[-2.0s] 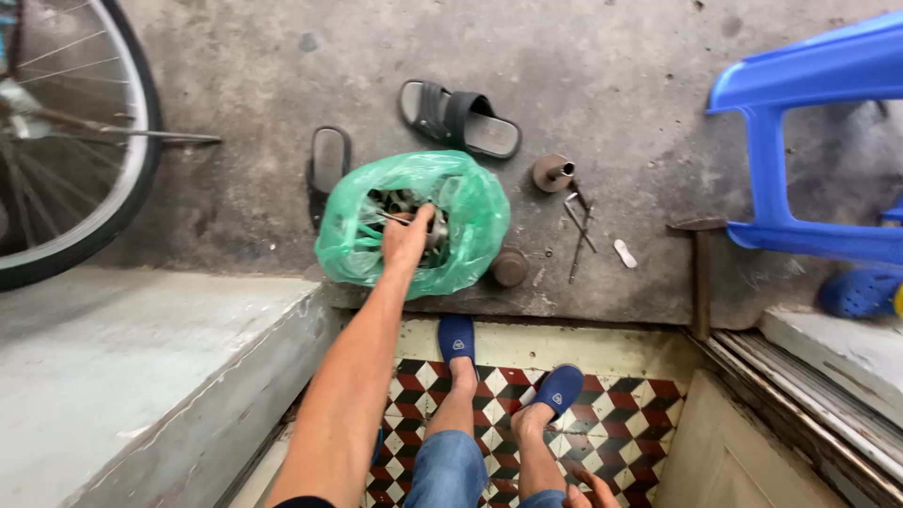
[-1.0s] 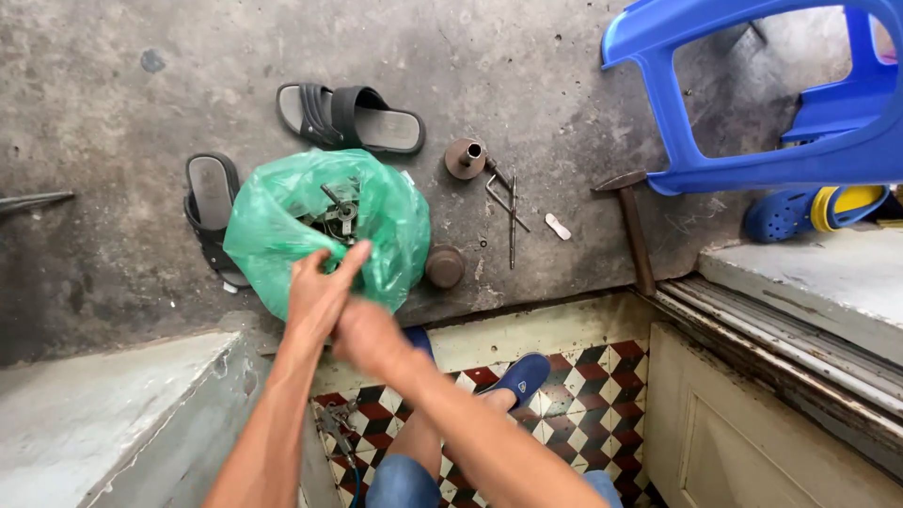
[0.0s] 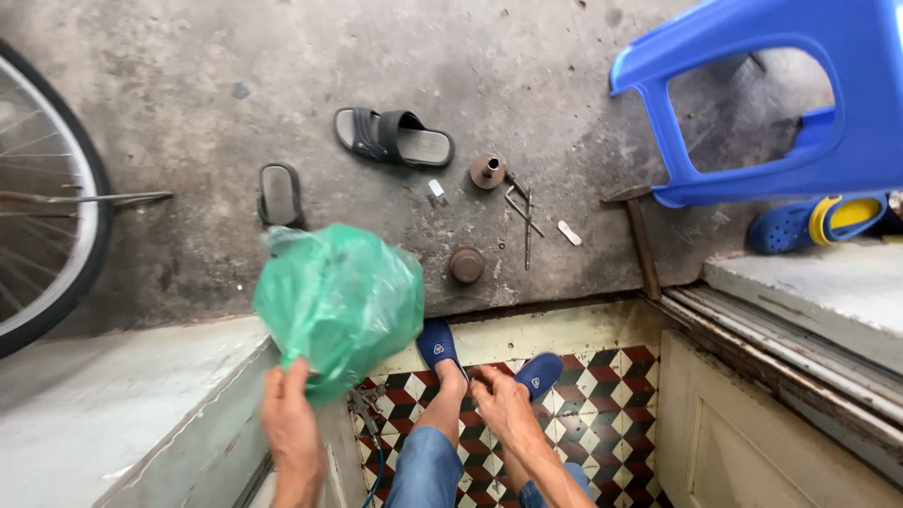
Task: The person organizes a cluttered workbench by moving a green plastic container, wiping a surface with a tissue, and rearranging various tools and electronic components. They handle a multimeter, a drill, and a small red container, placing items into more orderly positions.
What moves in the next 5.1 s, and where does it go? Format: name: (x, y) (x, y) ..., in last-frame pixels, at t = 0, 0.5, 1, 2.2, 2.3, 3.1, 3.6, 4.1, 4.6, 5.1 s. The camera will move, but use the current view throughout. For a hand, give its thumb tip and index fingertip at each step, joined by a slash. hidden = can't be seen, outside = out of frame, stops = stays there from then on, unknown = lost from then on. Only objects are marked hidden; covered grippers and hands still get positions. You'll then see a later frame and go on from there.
green plastic bag of metal parts: (340, 308) (414, 373) (457, 302) outside outside hidden hidden hidden hidden hidden
left hand: (294, 366)/(305, 380) (362, 378)/(372, 372) (480, 296)/(484, 304) outside outside outside unknown
right hand: (478, 381)/(473, 370) (479, 441)/(478, 419) (549, 506)/(545, 486) outside outside outside unknown

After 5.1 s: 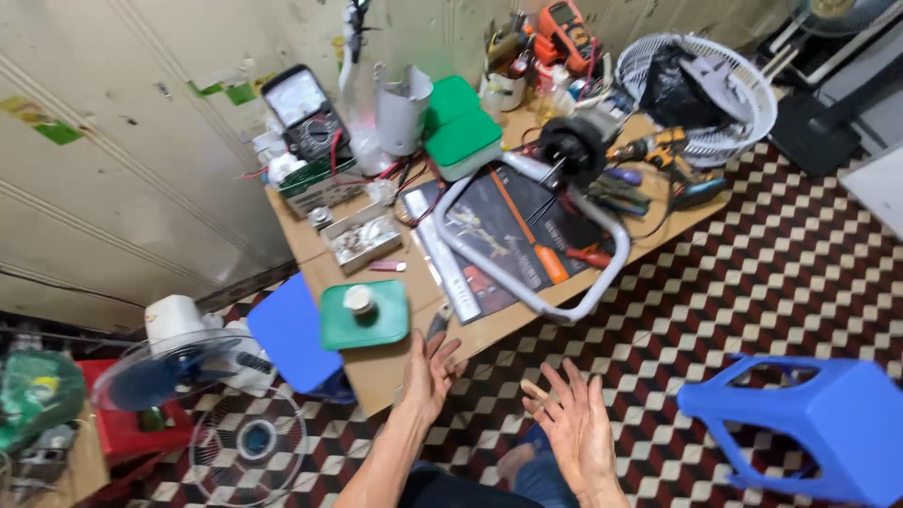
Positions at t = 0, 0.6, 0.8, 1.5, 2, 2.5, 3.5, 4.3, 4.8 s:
fan motor on grey tubular stand: (547, 205) (548, 186) (547, 196) (544, 189) (550, 201) (536, 198) stops
grey plastic motor housing: (402, 110) (402, 110) (402, 110) (402, 110) (402, 110) (394, 102) (378, 192) (345, 199) (351, 198)
small crumpled white tissue: (381, 190) (381, 190) (381, 190) (435, 206) (548, 297) hidden hidden hidden hidden
left hand: (416, 336)/(444, 337) (420, 226)/(409, 223) (394, 197)/(384, 190) (443, 212)/(429, 200) (509, 229)/(484, 221) (416, 131)/(401, 115) (424, 205)/(413, 198) (389, 205)/(378, 202) (392, 203)/(381, 204)
right hand: (600, 379)/(561, 361) (575, 282)/(548, 290) (560, 277)/(535, 288) (515, 250)/(500, 265) (548, 286)/(547, 293) unknown

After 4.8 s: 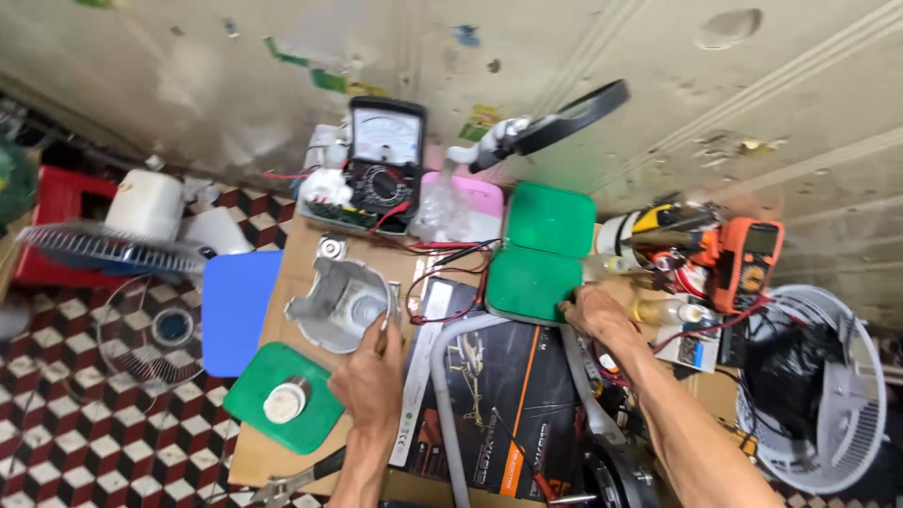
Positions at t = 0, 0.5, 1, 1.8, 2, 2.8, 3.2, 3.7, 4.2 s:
fan motor on grey tubular stand: (550, 437) (559, 425) (583, 359) (583, 359) (583, 359) (566, 451) (543, 430) (568, 424) (568, 424)
plastic container with green lid: (533, 285) (523, 289) (529, 290) (535, 252) (545, 228) (573, 193) stops
left hand: (393, 325)/(383, 313) (457, 335)/(449, 317) (489, 269)/(477, 270) (493, 252)/(484, 239) (503, 222)/(495, 212) (453, 367)/(446, 362) (452, 430)/(429, 415) (469, 355)/(460, 353) (487, 298)/(492, 297)
right hand: (562, 304)/(576, 302) (566, 295)/(583, 305) (576, 297)/(581, 308) (580, 270)/(583, 282) (581, 247)/(587, 256) (653, 238)/(665, 216) outside/(886, 431) (536, 493)/(546, 485) (509, 478)/(518, 461)

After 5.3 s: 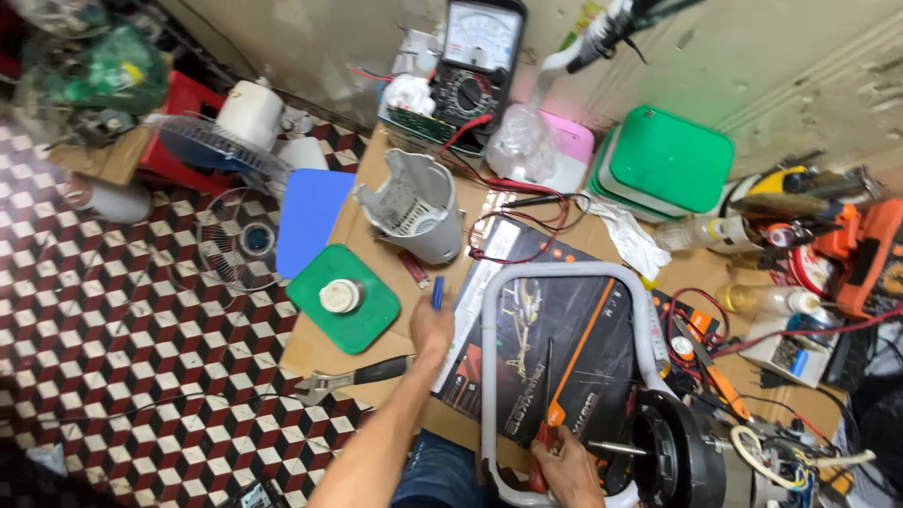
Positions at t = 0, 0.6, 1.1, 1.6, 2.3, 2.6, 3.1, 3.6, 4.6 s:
red-handled screwdriver: (545, 435) (534, 466) outside outside (855, 214) (806, 195) stops
blue-handled screwdriver: (437, 294) (354, 224) (356, 280) (382, 312) (831, 150) (814, 208) (794, 189) (782, 199) (777, 209)
small oil bottle with white cap: (765, 301) (765, 301) (765, 301) (765, 301) (765, 301) (765, 301) (765, 301) (765, 301) (599, 206)
small crumpled white tissue: hidden hidden hidden hidden hidden outside (859, 440) (816, 379) hidden
left hand: (445, 296)/(440, 296) (377, 218)/(381, 226) (374, 277)/(377, 284) (386, 323)/(383, 312) (887, 160)/(878, 131) (872, 214)/(868, 185) (850, 203)/(859, 181) (848, 210)/(852, 182) (630, 221)/(616, 191)
right hand: (535, 443)/(550, 437) (531, 481)/(535, 470) outside outside (865, 193)/(881, 186) outside (844, 415)/(824, 411) (807, 363)/(814, 342) (705, 271)/(703, 259)

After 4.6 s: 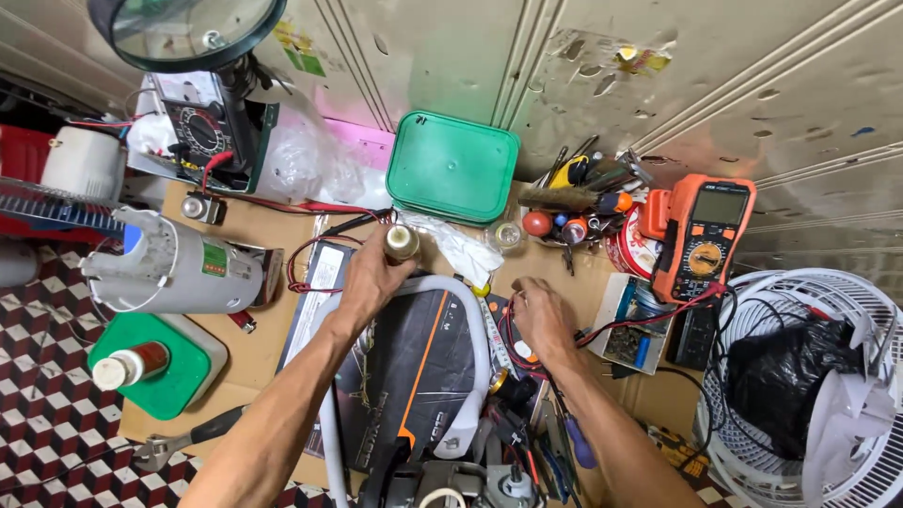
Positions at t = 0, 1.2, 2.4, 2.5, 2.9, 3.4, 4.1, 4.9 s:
small oil bottle with white cap: (401, 243) (416, 263) stops
clear plastic bottle: (505, 237) (498, 250) (672, 367) (714, 369) (730, 424) (714, 454) (675, 473) (680, 481)
yellow bottle cap: (481, 288) (527, 305) outside outside outside (844, 476) (846, 507) (760, 493)
small crumpled white tissue: hidden (542, 310) outside outside outside outside outside outside
left hand: (417, 261)/(400, 231) (508, 281)/(494, 234) outside/(883, 479) outside outside outside outside outside
right hand: (512, 294)/(514, 279) (526, 313)/(532, 291) outside outside outside outside outside outside

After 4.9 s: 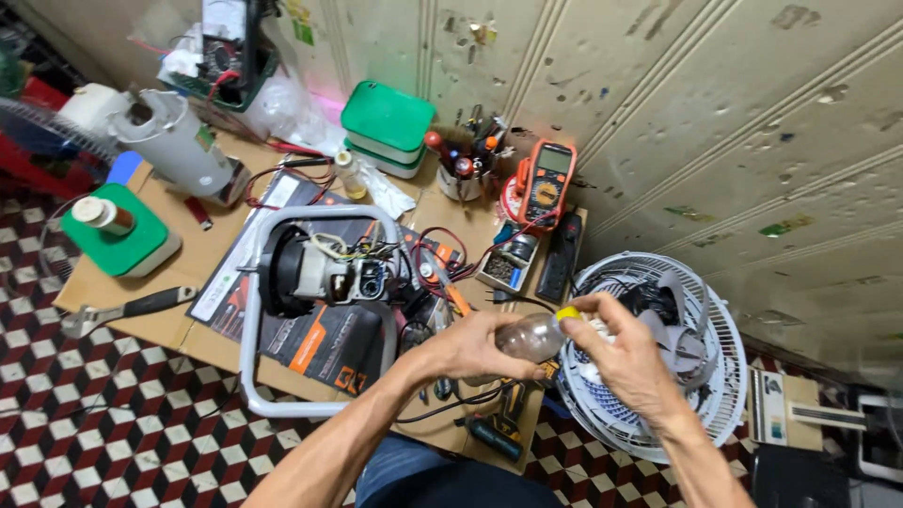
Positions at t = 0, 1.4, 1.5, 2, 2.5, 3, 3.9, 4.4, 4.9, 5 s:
fan motor on grey tubular stand: (325, 289) (325, 289) (325, 289) (325, 289) (325, 289) (325, 289) (332, 306) (362, 349) (365, 350) (363, 339)
small oil bottle with white cap: (350, 175) (350, 175) (350, 175) (317, 172) (384, 190) (416, 198) stops
clear plastic bottle: (525, 340) (445, 199) stops
yellow bottle cap: (567, 316) (449, 185) (453, 175) stops
long white tissue: (384, 190) (384, 190) (384, 190) (378, 177) (440, 243) (380, 224) (270, 286) (261, 366) (294, 452) (324, 452)
small crumpled white tissue: (601, 330) hidden hidden hidden hidden hidden hidden (452, 291) (439, 376) (430, 372)
left hand: (535, 381)/(539, 339) (307, 215)/(304, 205) (333, 199)/(326, 180) (322, 159)/(309, 143) (370, 172)/(365, 147) (368, 186)/(372, 178) (264, 261)/(267, 263) (270, 329)/(253, 338) (284, 413)/(277, 438) (303, 419)/(313, 438)
right hand: (567, 326)/(568, 314) (419, 177)/(426, 162) (418, 173)/(428, 154) (385, 202)/(389, 200) (446, 269)/(455, 272) (397, 235)/(400, 232) (427, 208)/(433, 207) (443, 269)/(440, 268) (428, 343)/(431, 336) (415, 329)/(418, 324)

